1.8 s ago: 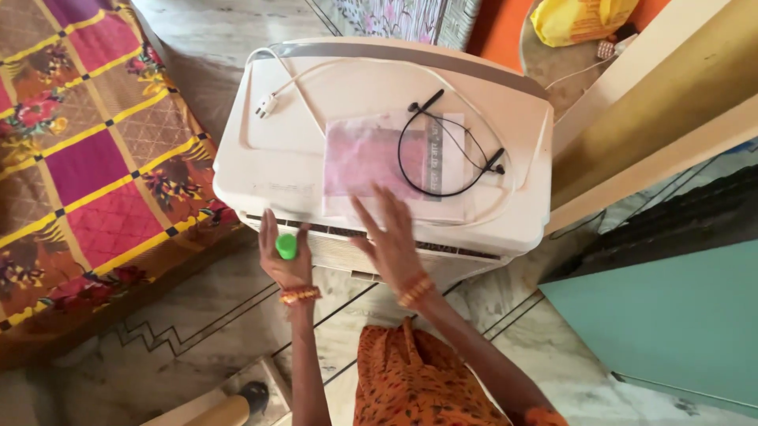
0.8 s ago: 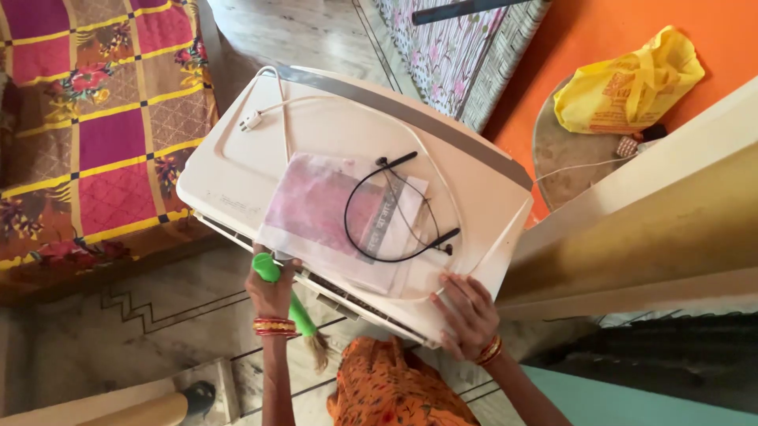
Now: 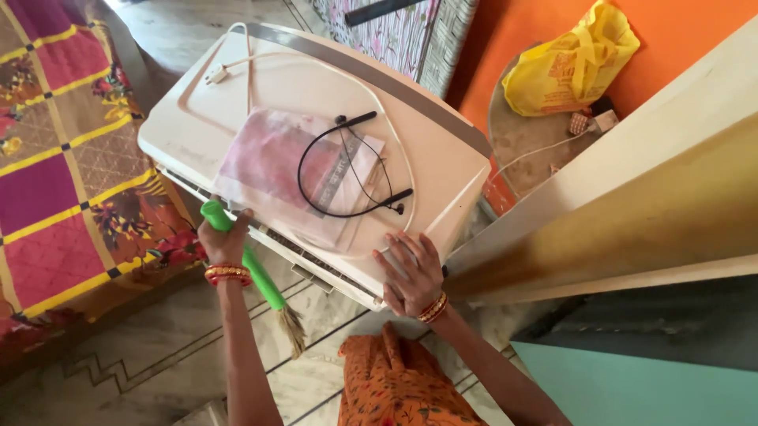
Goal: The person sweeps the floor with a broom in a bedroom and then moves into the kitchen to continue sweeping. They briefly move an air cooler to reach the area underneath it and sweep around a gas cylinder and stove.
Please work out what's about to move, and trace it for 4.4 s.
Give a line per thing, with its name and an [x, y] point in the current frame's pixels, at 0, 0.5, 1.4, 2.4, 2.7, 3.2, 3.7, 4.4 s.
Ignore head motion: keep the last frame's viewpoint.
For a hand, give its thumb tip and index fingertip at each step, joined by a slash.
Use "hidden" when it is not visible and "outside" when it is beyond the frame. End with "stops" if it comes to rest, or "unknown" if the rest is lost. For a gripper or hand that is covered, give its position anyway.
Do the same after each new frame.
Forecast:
green-handled grass broom: [265, 286] [269, 239] [291, 266] [415, 326] [428, 316] [424, 276] [390, 346] [413, 365]
white air cooler: [315, 160] [328, 131] [357, 202] stops
left hand: [248, 212]/[221, 195] [254, 158]/[240, 153] [278, 248]/[277, 241] [411, 418]/[388, 395] [406, 408]/[395, 383] [403, 320]/[396, 314] [401, 424]/outside outside
right hand: [386, 282]/[377, 251] [372, 232]/[368, 201] [379, 291]/[386, 278] [396, 357]/[397, 366] [407, 349]/[406, 361] [402, 295]/[404, 297] [379, 397]/[382, 386] [387, 391]/[387, 395]

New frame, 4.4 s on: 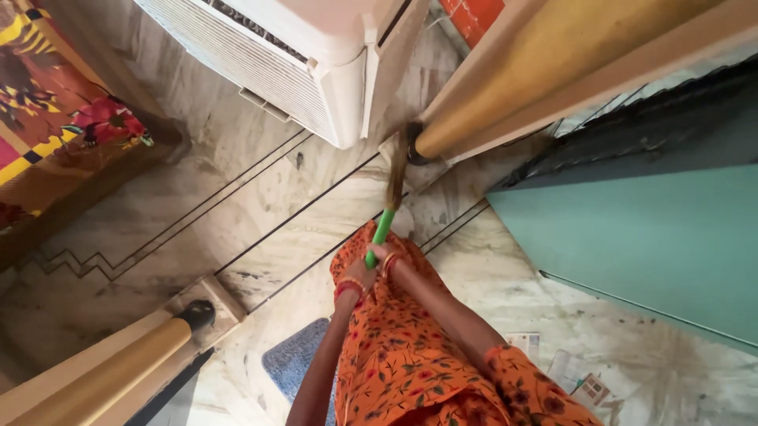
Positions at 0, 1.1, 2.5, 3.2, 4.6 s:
green-handled grass broom: [387, 214] [461, 261] [402, 249] [409, 247] [283, 295]
left hand: [372, 276]/[367, 269] [426, 339]/[423, 312] [431, 321]/[441, 323] [468, 291]/[469, 300] [354, 305]/[368, 311]
right hand: [363, 240]/[363, 243] [429, 297]/[426, 303] [418, 309]/[417, 302] [469, 296]/[460, 272] [341, 296]/[360, 307]

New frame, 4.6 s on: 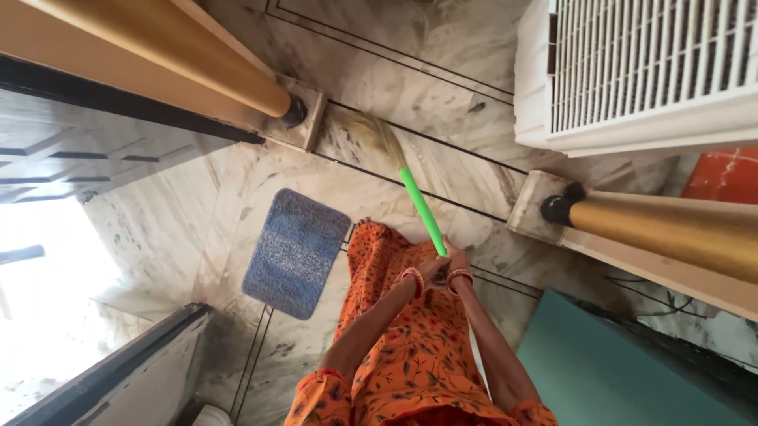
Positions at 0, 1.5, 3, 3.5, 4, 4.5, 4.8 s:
green-handled grass broom: [410, 181] [309, 111] [291, 181] [336, 183] [335, 168] [357, 200] [401, 174]
left hand: [451, 250]/[451, 265] [366, 170]/[379, 167] [342, 229]/[353, 237] [390, 250]/[401, 259] [372, 212]/[383, 217] [398, 264]/[408, 270] [419, 247]/[429, 254]
right hand: [443, 232]/[439, 255] [364, 157]/[359, 142] [329, 229]/[335, 232] [388, 258]/[388, 236] [361, 201]/[367, 207] [420, 281]/[416, 254] [409, 238]/[417, 224]

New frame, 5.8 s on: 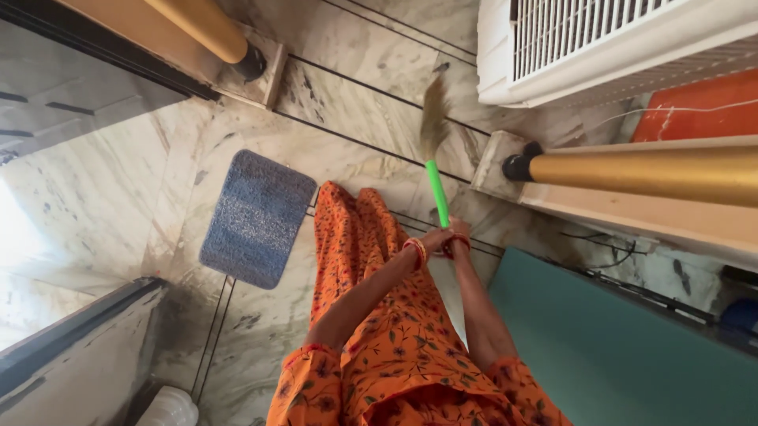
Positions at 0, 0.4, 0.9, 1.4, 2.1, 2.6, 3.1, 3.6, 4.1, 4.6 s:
green-handled grass broom: [432, 169] [397, 203] [459, 197] [428, 216] [427, 253] [481, 203] [502, 273] [531, 250] [543, 285] [519, 264]
left hand: [453, 230]/[455, 236] [463, 268]/[458, 278] [475, 262]/[472, 269] [468, 303]/[461, 308] [457, 323]/[451, 325] [456, 275]/[456, 262] [479, 327]/[479, 331] [496, 309]/[499, 294] [496, 321]/[491, 308] [474, 288]/[467, 274]
right hand: [443, 211]/[445, 222] [443, 265]/[447, 258] [469, 245]/[461, 253] [469, 297]/[456, 298] [430, 325]/[430, 321] [449, 247]/[449, 246] [460, 316]/[453, 308] [474, 275]/[473, 266] [478, 312]/[472, 305] [461, 279]/[453, 271]

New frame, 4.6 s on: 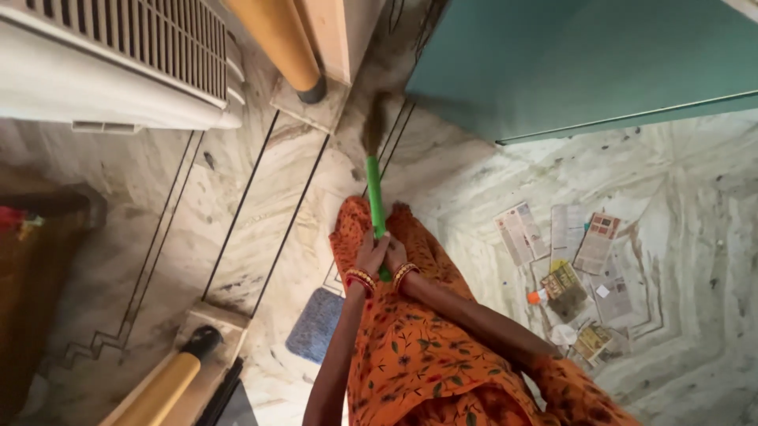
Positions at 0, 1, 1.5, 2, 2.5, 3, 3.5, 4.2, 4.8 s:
green-handled grass broom: [373, 168] [366, 114] [361, 89] [361, 74] [380, 78] [405, 16] [374, 120] [368, 136] [355, 155]
left hand: [385, 234]/[376, 228] [363, 179]/[356, 171] [370, 153]/[363, 148] [376, 142]/[375, 139] [368, 168]/[369, 159] [383, 81]/[379, 77] [358, 168]/[358, 167] [366, 167]/[367, 178] [359, 217]/[358, 218]
right hand: [379, 238]/[373, 241] [377, 187]/[370, 187] [369, 154]/[362, 151] [375, 140]/[366, 145] [365, 156]/[362, 150] [389, 64]/[385, 68] [433, 225]/[432, 223] [556, 330]/[548, 327] [353, 198]/[345, 205]

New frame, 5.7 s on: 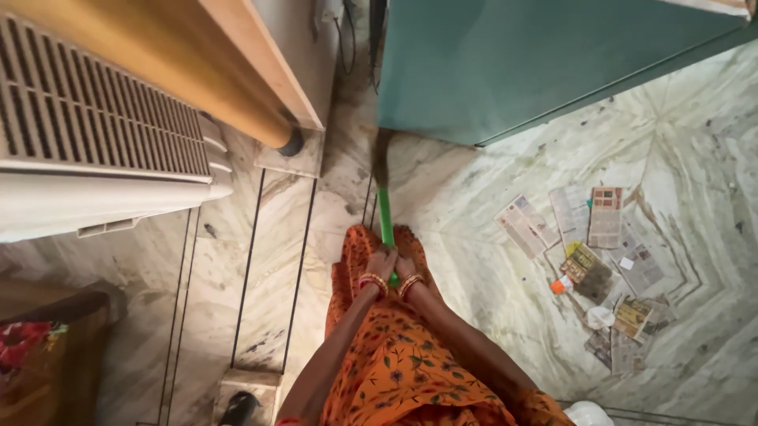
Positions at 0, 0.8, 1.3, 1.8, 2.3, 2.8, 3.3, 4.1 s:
green-handled grass broom: [384, 198] [447, 206] [340, 214] [383, 232] [380, 242] [343, 233] [400, 235] [449, 249]
left hand: [395, 246]/[390, 260] [435, 243]/[431, 251] [354, 262]/[350, 263] [365, 284]/[366, 279] [382, 280]/[382, 286] [370, 293]/[367, 285] [401, 294]/[400, 288] [453, 297]/[446, 288]
right hand: [389, 240]/[387, 254] [435, 244]/[421, 244] [353, 264]/[344, 269] [372, 287]/[364, 295] [380, 283]/[369, 294] [369, 292]/[361, 294] [401, 291]/[393, 294] [443, 291]/[431, 301]

